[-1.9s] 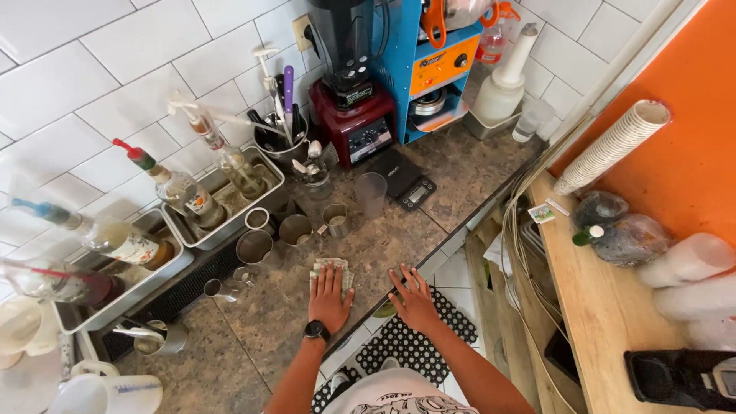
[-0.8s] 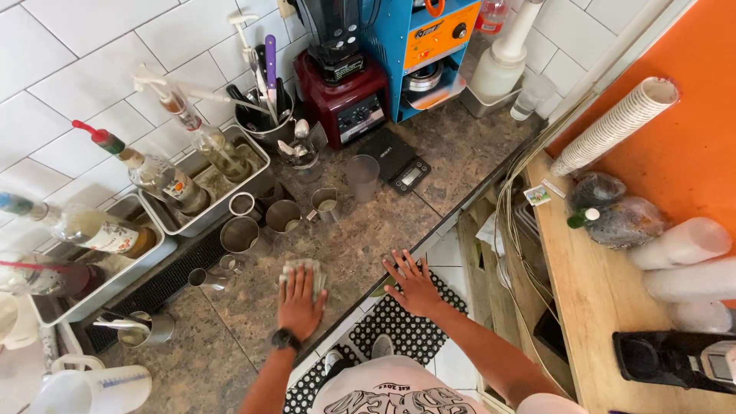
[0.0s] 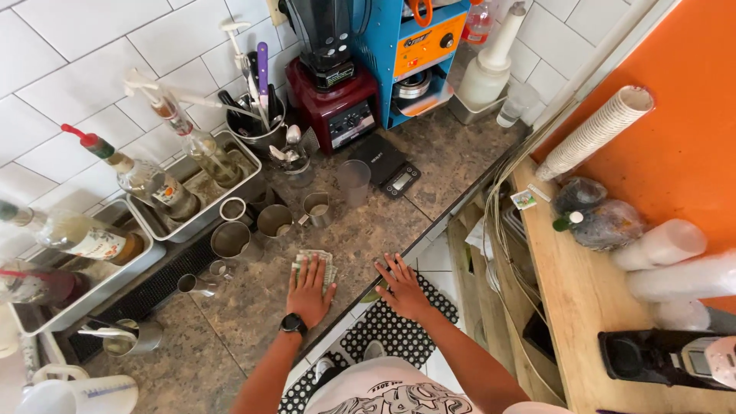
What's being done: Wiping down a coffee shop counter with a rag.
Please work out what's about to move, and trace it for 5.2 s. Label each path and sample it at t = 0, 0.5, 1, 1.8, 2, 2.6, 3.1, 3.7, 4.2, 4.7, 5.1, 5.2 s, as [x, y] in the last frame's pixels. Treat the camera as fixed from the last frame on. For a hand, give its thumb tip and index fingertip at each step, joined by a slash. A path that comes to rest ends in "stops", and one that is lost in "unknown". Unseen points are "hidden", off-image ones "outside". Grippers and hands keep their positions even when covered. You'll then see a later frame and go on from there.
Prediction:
green and white checked rag: [314, 269] [276, 286] [297, 274] [323, 279] [281, 291] [346, 262] [419, 214] [420, 211] [393, 232] [376, 256] [393, 232] [350, 272]
left hand: [333, 284]/[322, 260] [303, 295]/[284, 275] [322, 286]/[308, 263] [342, 295]/[332, 270] [308, 302]/[293, 278] [332, 264]/[326, 248] [320, 277]/[305, 255] stops
right hand: [377, 285]/[374, 262] [376, 285]/[373, 261] [374, 285]/[372, 261] [376, 283]/[373, 259] [375, 284]/[373, 260] [344, 277]/[349, 251] [402, 230]/[419, 208] [403, 224]/[407, 203] [393, 247]/[385, 226] [380, 268]/[369, 251] [383, 250]/[382, 230] [352, 288]/[344, 269]

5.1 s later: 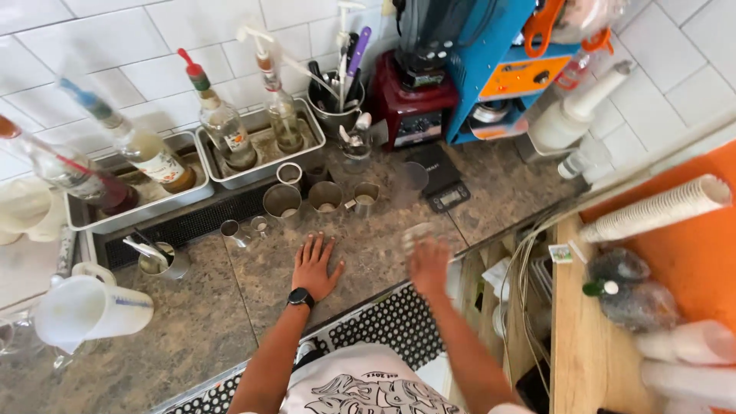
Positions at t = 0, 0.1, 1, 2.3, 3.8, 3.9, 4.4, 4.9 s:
green and white checked rag: [424, 241] [372, 265] [390, 254] [390, 247] [335, 275] [372, 262] [336, 274] [326, 277]
left hand: [342, 262]/[333, 238] [342, 261]/[334, 237] [330, 262]/[325, 238] [298, 271]/[304, 256] [294, 270]/[296, 251] stops
right hand: [409, 255]/[413, 236] [369, 281]/[367, 260] [377, 267]/[381, 244] [373, 255]/[382, 238] [330, 293]/[329, 267] [357, 279]/[363, 255] [329, 292]/[326, 269] [324, 290]/[320, 268]

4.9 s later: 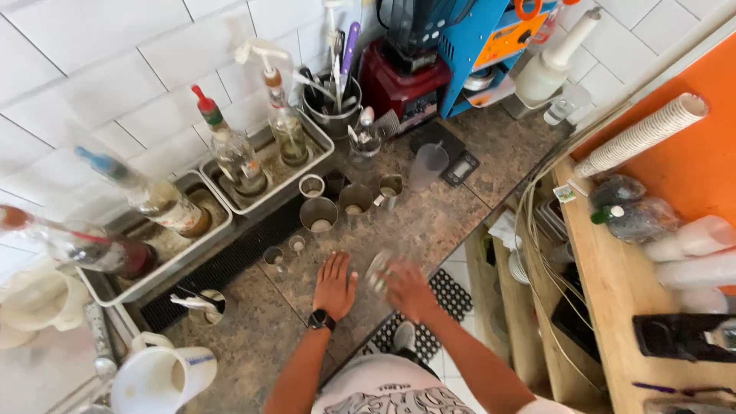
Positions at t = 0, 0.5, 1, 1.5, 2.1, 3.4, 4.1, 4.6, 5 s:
green and white checked rag: [385, 273] [374, 276] [382, 258] [428, 233] [446, 219] [458, 220] [445, 225] [427, 237] [440, 219]
right hand: [386, 286]/[377, 266] [370, 294]/[364, 270] [380, 278]/[373, 254] [417, 247]/[417, 227] [435, 237]/[433, 217] [442, 233]/[448, 210] [429, 241]/[433, 213] [411, 252]/[413, 225] [418, 234]/[427, 208]

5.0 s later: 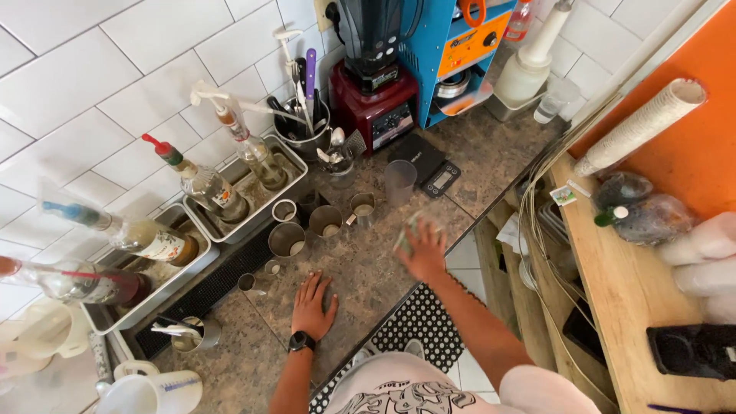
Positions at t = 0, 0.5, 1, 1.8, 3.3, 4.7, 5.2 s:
green and white checked rag: [417, 235] [437, 240] [434, 241] [365, 290] [390, 289] [392, 283] [363, 306]
left hand: [335, 294]/[330, 277] [337, 294]/[332, 278] [335, 297]/[330, 280] [320, 329]/[308, 305] [317, 324]/[301, 304] [315, 320]/[297, 303] [308, 316]/[296, 299]
right hand: [394, 250]/[405, 223] [409, 251]/[425, 226] [408, 250]/[423, 227] [351, 307]/[358, 276] [376, 311]/[371, 282] [371, 298]/[380, 269] [349, 326]/[349, 294]

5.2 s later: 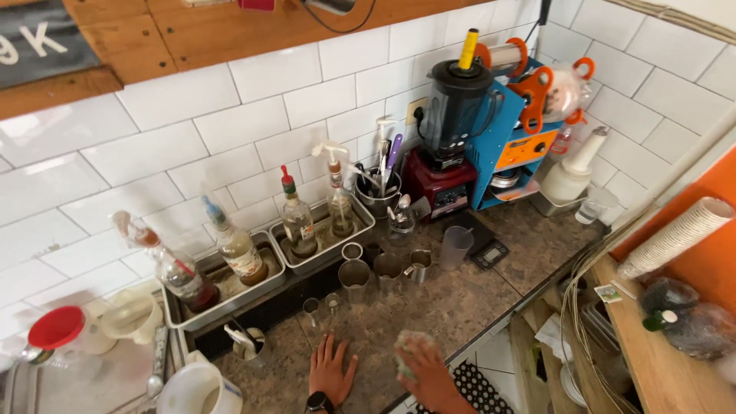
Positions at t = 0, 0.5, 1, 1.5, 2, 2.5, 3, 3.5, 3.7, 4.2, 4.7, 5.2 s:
green and white checked rag: [414, 354] [406, 343] [420, 328] [447, 322] [455, 330] [453, 336] [437, 337] [429, 336] [462, 316] [453, 320] [423, 336] [410, 340]
right hand: [399, 372]/[400, 341] [389, 362]/[394, 333] [400, 341]/[410, 316] [421, 329]/[437, 306] [430, 339]/[442, 313] [427, 345]/[438, 317] [418, 352]/[425, 321] [410, 351]/[416, 321] [435, 320]/[451, 298] [428, 331]/[442, 305] [408, 355]/[408, 325] [394, 358]/[397, 329]

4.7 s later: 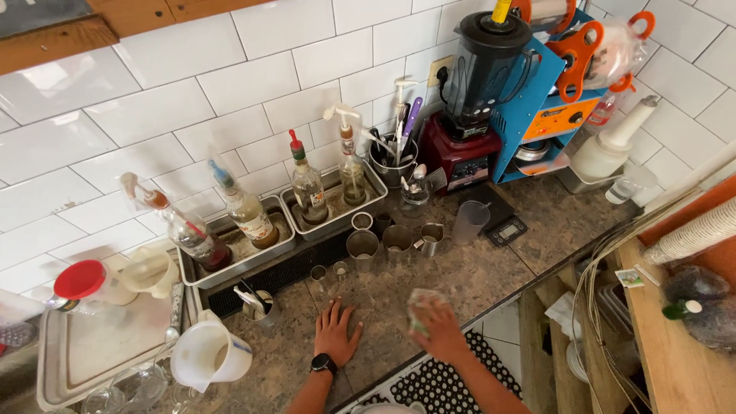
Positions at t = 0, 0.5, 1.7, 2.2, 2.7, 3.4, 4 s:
green and white checked rag: [428, 310] [415, 313] [413, 312] [431, 299] [467, 293] [450, 294] [434, 295]
right hand: [411, 328]/[413, 299] [397, 330]/[402, 301] [397, 328]/[405, 299] [408, 310]/[422, 283] [438, 298]/[455, 276] [426, 299]/[443, 278] [411, 305]/[426, 281]

